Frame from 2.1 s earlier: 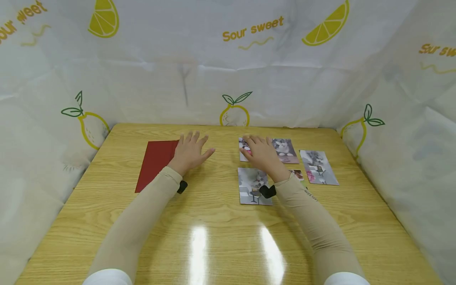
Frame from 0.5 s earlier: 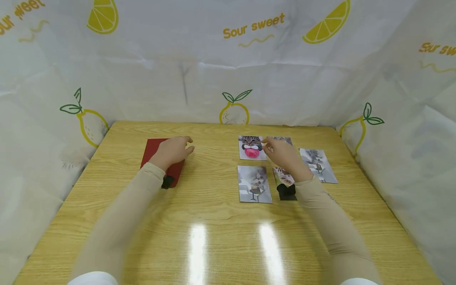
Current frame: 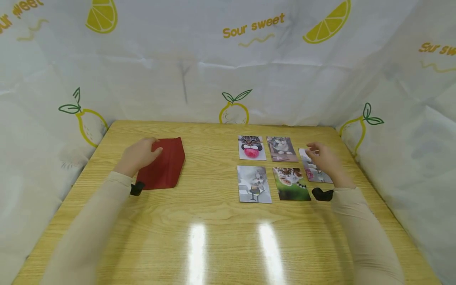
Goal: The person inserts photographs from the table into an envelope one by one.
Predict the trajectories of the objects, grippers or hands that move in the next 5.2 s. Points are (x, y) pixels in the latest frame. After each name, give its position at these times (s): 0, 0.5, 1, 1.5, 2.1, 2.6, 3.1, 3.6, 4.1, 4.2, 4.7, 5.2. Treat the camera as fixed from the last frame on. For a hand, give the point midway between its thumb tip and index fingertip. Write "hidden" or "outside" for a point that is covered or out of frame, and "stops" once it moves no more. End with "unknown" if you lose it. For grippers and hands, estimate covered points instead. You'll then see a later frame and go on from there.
left hand: (165, 146) (156, 156) (161, 162) (165, 166) (164, 168) (165, 168) (162, 162) (160, 162) (160, 164) stops
right hand: (311, 147) (332, 162) (333, 166) (329, 169) stops

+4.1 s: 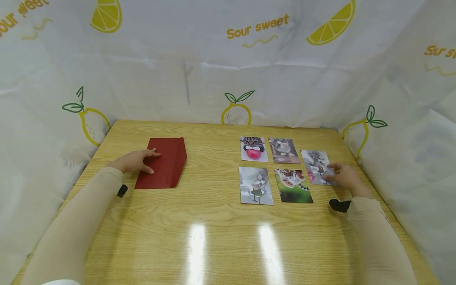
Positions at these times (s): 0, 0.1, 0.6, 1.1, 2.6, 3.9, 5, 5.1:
red envelope: (163, 163) (163, 163) (163, 163) (165, 163) (200, 163) (205, 164) hidden hidden
left hand: (162, 164) (162, 164) (162, 164) (165, 165) (199, 164) (204, 164) unknown

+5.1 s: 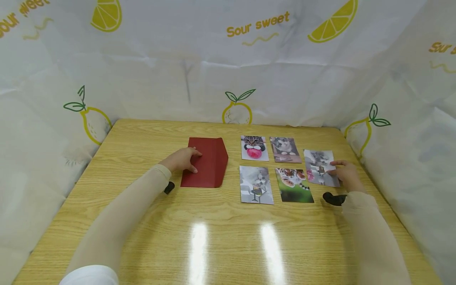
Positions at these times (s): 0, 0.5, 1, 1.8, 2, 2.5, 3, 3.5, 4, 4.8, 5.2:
anime girl photo with pink patch: (321, 168) (331, 156) (315, 135) (249, 145) (240, 152) (230, 158) (230, 159) (229, 161) (228, 163) (225, 164) (224, 164)
right hand: (336, 168) (347, 153) (333, 138) (268, 148) (258, 154) (246, 159) (246, 160) (245, 161) (244, 163) (239, 163) (238, 163)

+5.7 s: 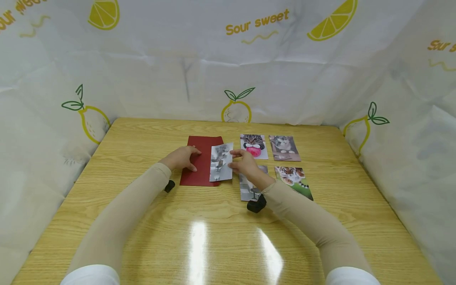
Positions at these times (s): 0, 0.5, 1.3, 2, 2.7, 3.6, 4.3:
anime girl photo with pink patch: (222, 162) (220, 162) (219, 161) (218, 161) (216, 161) (215, 162) (212, 163)
right hand: (234, 159) (230, 158) (230, 156) (229, 156) (224, 157) (222, 158) (218, 160)

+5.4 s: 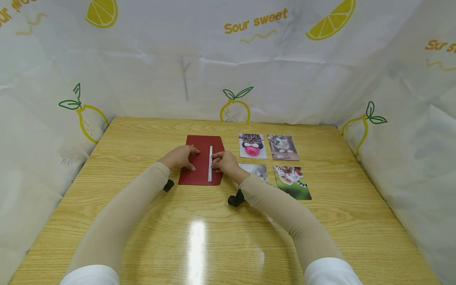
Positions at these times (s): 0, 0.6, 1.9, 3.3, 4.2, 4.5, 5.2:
tiger cub photo: (291, 182) (291, 182) (291, 182) (292, 183) (294, 184) (296, 183) (300, 171)
right hand: (215, 162) (222, 149) (312, 161) (305, 171) (308, 173) (310, 171) (319, 159)

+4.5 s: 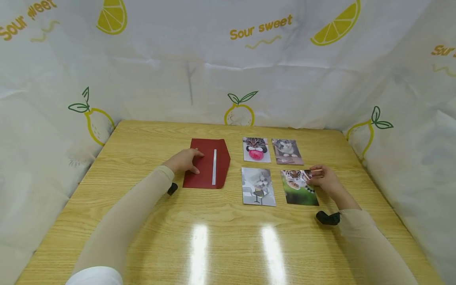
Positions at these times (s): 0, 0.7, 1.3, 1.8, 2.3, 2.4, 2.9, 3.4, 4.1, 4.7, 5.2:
tiger cub photo: (300, 188) (305, 175) (286, 154) (259, 152) (237, 158) (234, 159) (231, 165) (229, 166) (228, 168) (225, 169) (224, 170)
right hand: (314, 176) (323, 163) (310, 146) (281, 142) (257, 147) (255, 149) (250, 154) (249, 156) (245, 156) (240, 158) (238, 157)

